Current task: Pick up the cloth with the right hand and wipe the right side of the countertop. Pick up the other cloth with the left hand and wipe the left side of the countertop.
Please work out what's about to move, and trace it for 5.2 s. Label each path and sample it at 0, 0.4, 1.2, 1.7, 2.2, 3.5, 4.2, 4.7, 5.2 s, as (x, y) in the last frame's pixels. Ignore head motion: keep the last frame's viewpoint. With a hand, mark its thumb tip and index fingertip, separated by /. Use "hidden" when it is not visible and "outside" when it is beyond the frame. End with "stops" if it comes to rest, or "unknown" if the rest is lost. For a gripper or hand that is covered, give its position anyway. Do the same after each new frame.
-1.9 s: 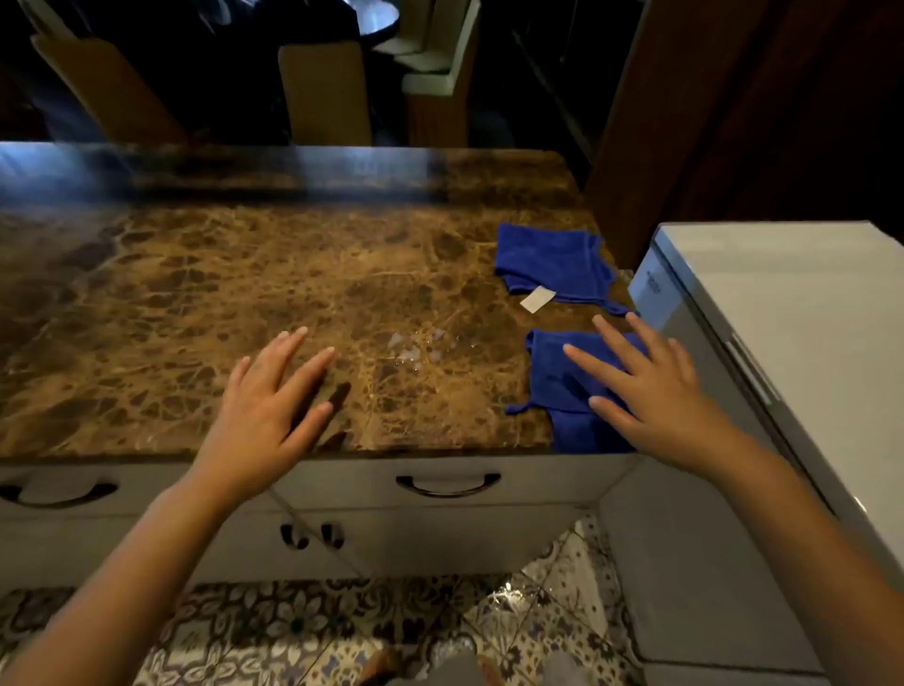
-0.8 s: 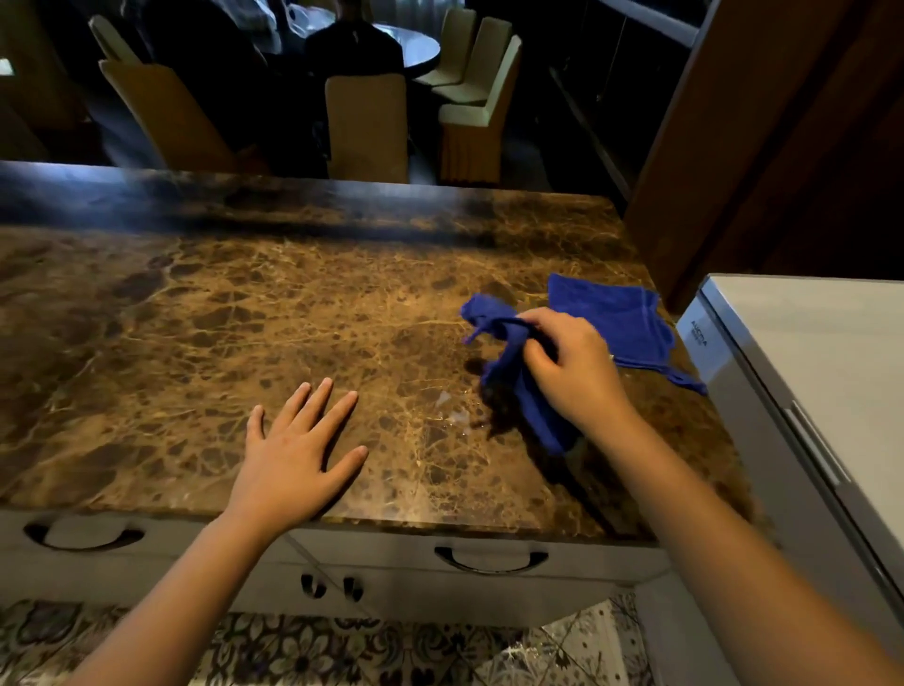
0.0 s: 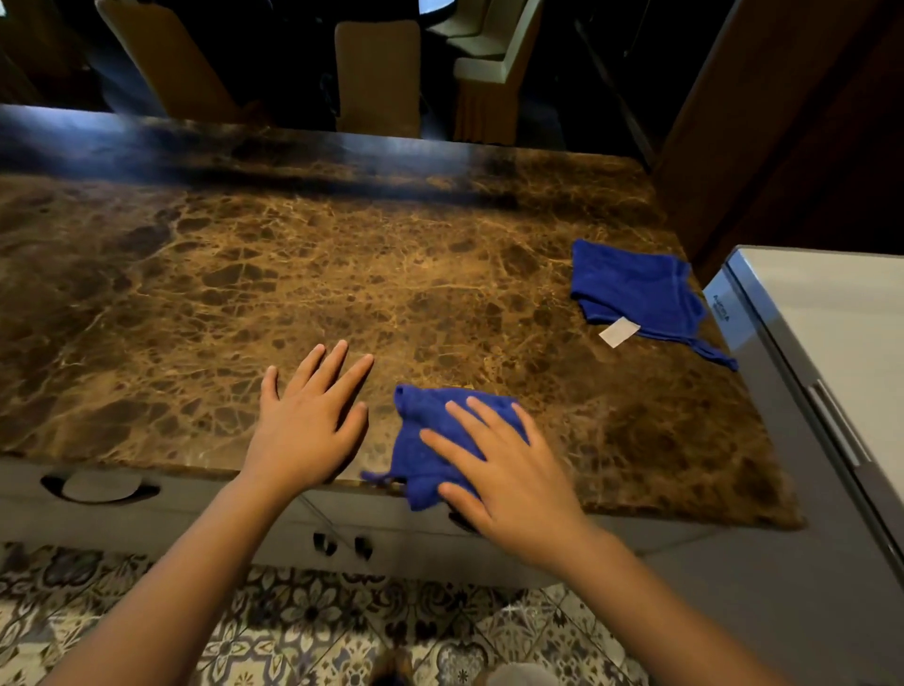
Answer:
blue cloth: (455, 443) (509, 399) (623, 457) (688, 441) (707, 453) (717, 457) stops
blue cloth with white tag: (636, 289) (636, 289) (636, 289) (636, 289) (636, 289) (633, 295) (480, 277) (369, 335) (369, 309)
left hand: (364, 401)/(368, 352) (364, 399)/(368, 351) (367, 400)/(367, 350) (369, 400)/(368, 352) (366, 401)/(369, 350) (658, 313)/(660, 276) (479, 269)/(475, 246) (387, 346)/(380, 307) (406, 327)/(402, 278)
right hand: (438, 482)/(428, 430) (477, 391)/(478, 344) (638, 451)/(612, 426) (698, 453)/(682, 425) (681, 436)/(683, 377) (669, 430)/(653, 403) (638, 416)/(626, 369) (638, 418)/(628, 375) (651, 419)/(639, 380)

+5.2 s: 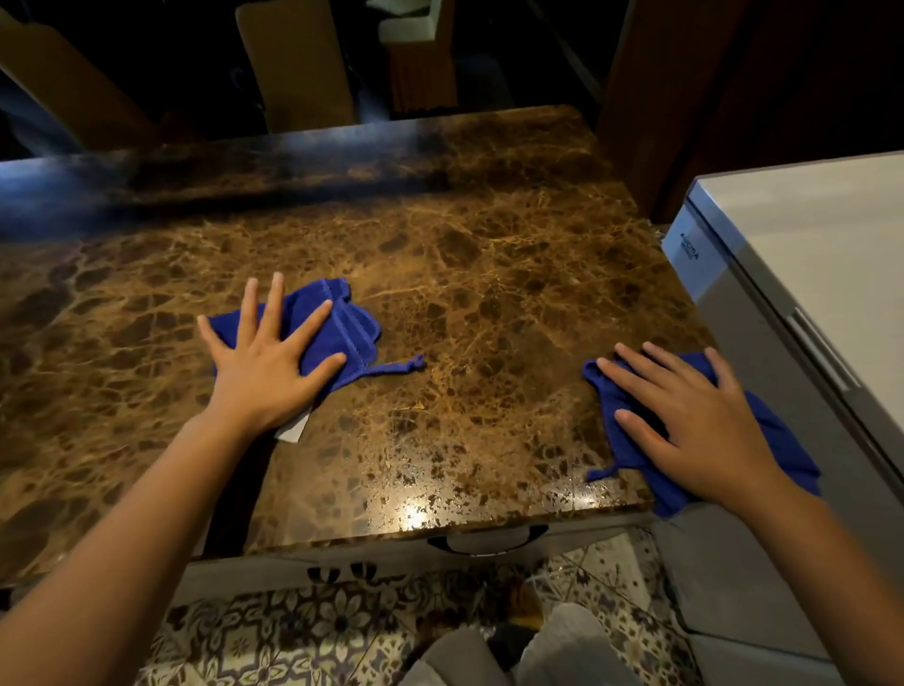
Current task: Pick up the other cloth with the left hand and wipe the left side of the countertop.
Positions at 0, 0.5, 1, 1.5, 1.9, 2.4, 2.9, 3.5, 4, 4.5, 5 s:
blue cloth: (692, 427) (692, 427) (692, 427) (692, 427) (692, 427) (692, 427) (692, 427) (692, 427) (692, 427) (692, 427) (668, 427)
blue cloth with white tag: (297, 339) (368, 410) (343, 537) (313, 332) (417, 353) (438, 532) (337, 412) (505, 380) (496, 526) (373, 462) (525, 458)
left hand: (339, 352)/(327, 297) (405, 430)/(411, 368) (357, 570)/(392, 512) (356, 338)/(341, 292) (452, 380)/(457, 322) (448, 581)/(489, 530) (367, 428)/(372, 365) (534, 413)/(548, 354) (503, 564)/(544, 534) (405, 486)/(421, 422) (561, 496)/(577, 440)
right hand: (616, 406)/(600, 361) (619, 405)/(601, 360) (619, 408)/(601, 360) (617, 407)/(599, 361) (619, 405)/(600, 359) (620, 407)/(600, 359) (619, 406)/(601, 359) (621, 405)/(601, 358) (625, 402)/(601, 357) (624, 403)/(600, 358) (670, 407)/(641, 358)

